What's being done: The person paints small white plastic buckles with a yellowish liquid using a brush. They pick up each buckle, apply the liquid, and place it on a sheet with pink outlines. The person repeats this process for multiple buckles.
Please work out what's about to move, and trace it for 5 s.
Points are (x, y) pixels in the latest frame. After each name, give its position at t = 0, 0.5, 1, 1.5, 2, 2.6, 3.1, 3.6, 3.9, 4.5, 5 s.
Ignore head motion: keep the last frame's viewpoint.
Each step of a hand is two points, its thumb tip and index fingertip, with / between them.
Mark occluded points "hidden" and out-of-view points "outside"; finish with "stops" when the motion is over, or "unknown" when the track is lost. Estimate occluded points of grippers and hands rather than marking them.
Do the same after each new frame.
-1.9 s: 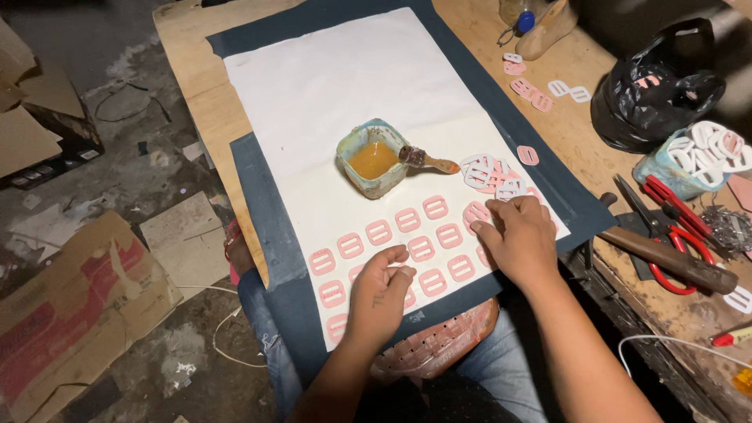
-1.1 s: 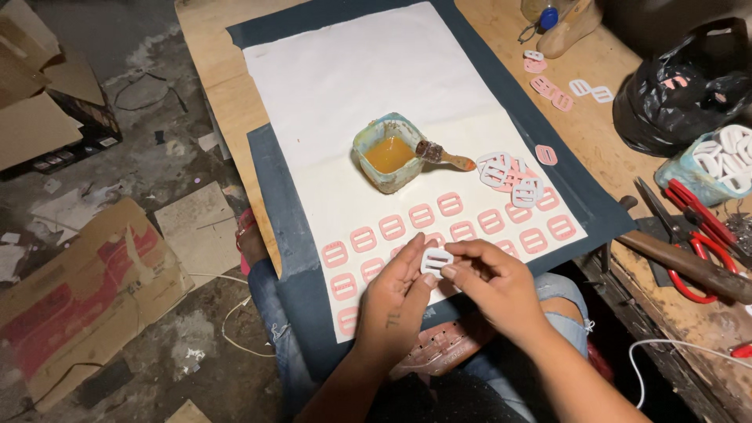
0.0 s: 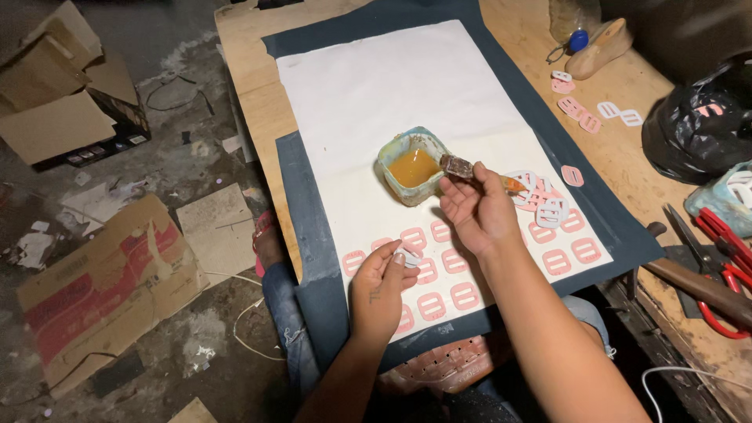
orange-handled brush: (482, 175) (512, 164) (422, 135) (474, 247) (469, 262) (486, 246) (474, 254) (473, 254) (476, 255) (520, 185) (519, 188)
white plastic buckle: (408, 256) (410, 255) (413, 258) (413, 251) (417, 253) (414, 252) (436, 255) (437, 258) (440, 266) (414, 261) (411, 255)
left hand: (398, 257)/(402, 243) (401, 258)/(401, 243) (405, 261)/(405, 248) (405, 258)/(403, 244) (411, 260)/(410, 247) (404, 258)/(405, 250) (422, 267)/(426, 253) (423, 270)/(429, 269) (432, 274)/(437, 259) (411, 259)/(407, 247) (413, 268)/(414, 257)
right hand: (478, 160)/(458, 165) (487, 163)/(482, 160) (414, 146)/(424, 136) (453, 256)/(454, 242) (448, 270)/(452, 256) (467, 253)/(464, 254) (445, 263)/(442, 258) (448, 260)/(445, 258) (446, 269)/(445, 270) (520, 198)/(524, 186) (507, 204)/(517, 194)

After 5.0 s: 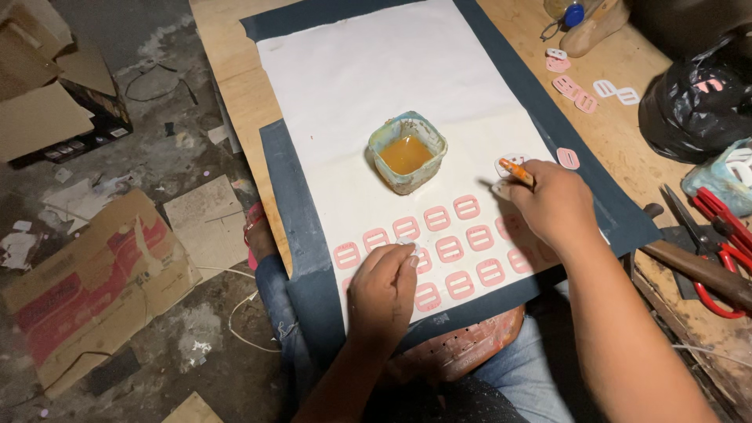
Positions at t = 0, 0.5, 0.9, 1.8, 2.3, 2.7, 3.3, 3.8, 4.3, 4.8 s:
orange-handled brush: (518, 174) (526, 233) (499, 245) (491, 272) (548, 231) (539, 182) (476, 294) (494, 256) (476, 283) (499, 257)
white plastic buckle: (503, 188) (428, 251) (425, 251) (418, 245) (422, 258) (438, 262) hidden hidden hidden (436, 263)
white plastic buckle: hidden hidden hidden hidden hidden hidden (447, 252) (428, 258) (425, 252) (421, 253)
left hand: (410, 261)/(411, 249) (418, 267)/(420, 245) (420, 264)/(417, 244) (406, 254)/(411, 238) (409, 264)/(410, 249) (423, 269)/(428, 247) (436, 261)/(437, 240) (423, 270)/(425, 249) (411, 265)/(420, 246) (409, 261)/(413, 245)
right hand: (506, 191)/(516, 180) (525, 228)/(497, 213) (483, 252)/(480, 239) (468, 278)/(467, 261) (537, 233)/(530, 223) (525, 200)/(542, 177) (458, 281)/(456, 267) (484, 262)/(479, 248) (460, 291)/(457, 279) (481, 263)/(485, 248)

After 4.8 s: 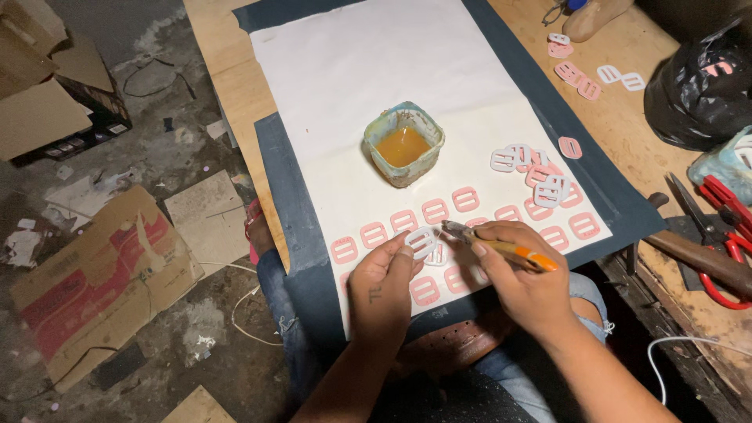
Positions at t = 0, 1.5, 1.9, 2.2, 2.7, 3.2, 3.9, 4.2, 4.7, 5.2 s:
orange-handled brush: (499, 246) (544, 248) (505, 246) (484, 269) (493, 272) (483, 296) (554, 181) (572, 192) (487, 126) (436, 108)
white plastic buckle: (421, 242) (432, 228) stops
white plastic buckle: (548, 194) (444, 248) (432, 249) (431, 243) (423, 234) (435, 234) (467, 251) stops
white plastic buckle: hidden (557, 192) (557, 192) (557, 192) (557, 192) (557, 192) (545, 202) (540, 205) (413, 244) (396, 242)
left hand: (408, 250)/(413, 234) (437, 259)/(440, 243) (427, 256)/(425, 236) (427, 258)/(430, 240) (412, 249)/(414, 234) (424, 246)/(434, 232) (456, 259)/(470, 237) (451, 252)/(454, 228) (406, 253)/(408, 236) (387, 258)/(386, 243)
right hand: (481, 251)/(485, 236) (517, 234)/(506, 221) (489, 243)/(481, 243) (468, 273)/(467, 256) (478, 276)/(477, 259) (472, 299)/(467, 283) (546, 195)/(560, 174) (542, 202)/(550, 197) (478, 129)/(466, 113) (427, 126)/(429, 103)

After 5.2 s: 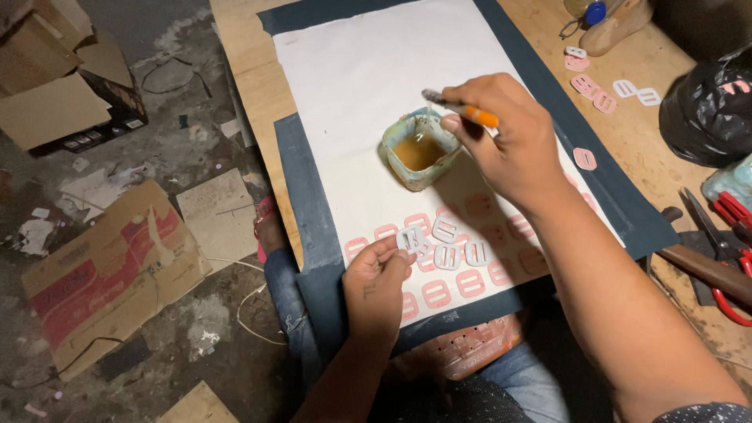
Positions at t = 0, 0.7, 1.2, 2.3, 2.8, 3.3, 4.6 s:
orange-handled brush: (461, 108) (494, 225) (491, 252) (514, 244) (585, 185) (521, 168) (521, 252)
white plastic buckle: (411, 240) (425, 241) (426, 244) (443, 252) (387, 221) (377, 228) (377, 228)
white plastic buckle: (520, 168) (520, 168) (520, 168) (520, 168) (520, 168) hidden (433, 257)
left hand: (401, 256)/(399, 241) (419, 255)/(417, 240) (415, 252)/(419, 243) (431, 260)/(436, 253) (372, 224)/(368, 217) (351, 235)/(343, 211) (423, 271)/(425, 254)
right hand: (451, 125)/(454, 103) (475, 229)/(483, 217) (476, 259)/(479, 243) (512, 245)/(510, 240) (581, 197)/(571, 179) (520, 180)/(525, 165) (513, 253)/(496, 239)

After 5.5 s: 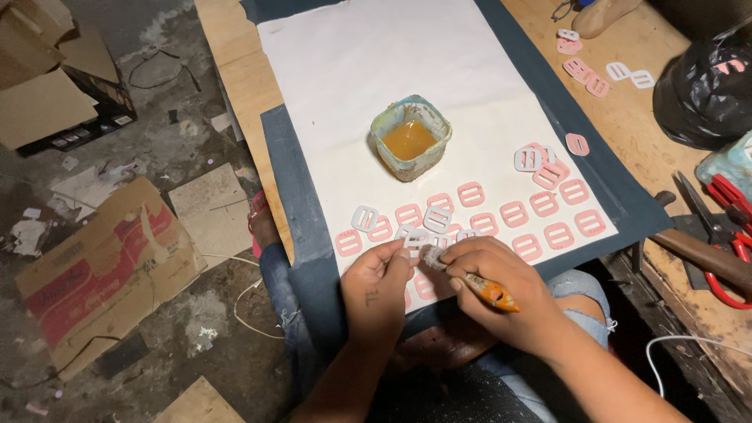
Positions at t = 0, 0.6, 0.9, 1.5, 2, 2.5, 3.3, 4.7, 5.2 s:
orange-handled brush: (470, 280) (473, 272) (481, 267) (473, 252) (473, 240) (458, 236) (488, 220) (497, 228) (514, 238)
white plastic buckle: (365, 219) (365, 219) (365, 219) (366, 216) (363, 220) (390, 235) (400, 238) (390, 225) (390, 225)
white plastic buckle: (411, 239) (412, 234) (356, 192) stops
white plastic buckle: (528, 161) (528, 161) (528, 161) (528, 161) (528, 161) (528, 161) (528, 161) (445, 243) (422, 248)
left hand: (405, 253)/(407, 242) (395, 244)/(396, 232) (343, 198)/(340, 191) (355, 230)/(353, 207) (360, 238)/(356, 206) (386, 250)/(385, 229) (391, 254)/(390, 228) (429, 262)/(437, 246) (412, 264)/(415, 253)
right hand: (458, 284)/(458, 271) (461, 281)/(459, 267) (468, 275)/(467, 264) (462, 257)/(456, 250) (470, 241)/(458, 236) (449, 239)/(443, 230) (501, 217)/(486, 210) (464, 243)/(459, 238) (497, 239)/(485, 216)

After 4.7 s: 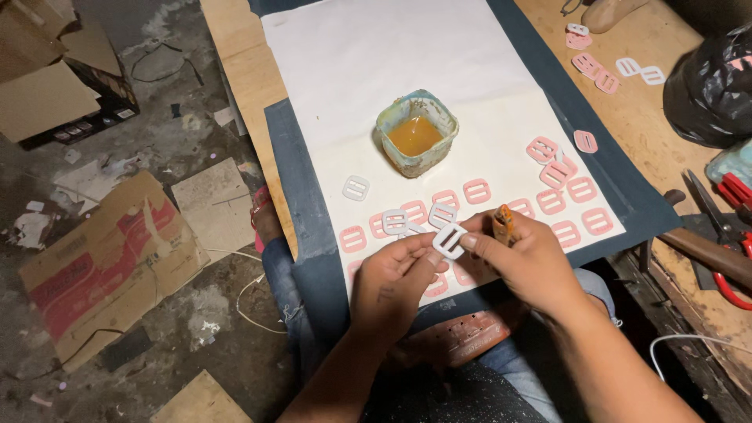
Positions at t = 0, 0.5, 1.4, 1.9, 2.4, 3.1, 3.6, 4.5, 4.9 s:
orange-handled brush: (503, 226) (521, 237) (481, 266) (507, 244) (567, 155) (465, 282) (493, 243) (496, 245) (583, 154)
white plastic buckle: (450, 241) (426, 246) (416, 243) (410, 256) (359, 225) stops
white and pink plastic buckle: (541, 149) (541, 149) (541, 149) (541, 149) (541, 149) (426, 241) (422, 243) (413, 247) (416, 281)
left hand: (434, 260)/(442, 243) (416, 262)/(419, 251) (404, 254)/(409, 244) (395, 256)/(401, 248) (340, 229)/(340, 212) (411, 253)/(416, 234) (412, 258)/(414, 242) (401, 253)/(403, 241) (403, 277)/(406, 268)
right hand: (469, 241)/(464, 236) (504, 238)/(491, 213) (465, 271)/(466, 260) (485, 248)/(483, 237) (561, 163)/(571, 149) (445, 270)/(438, 252) (476, 246)/(476, 234) (478, 248)/(481, 238) (577, 166)/(584, 153)

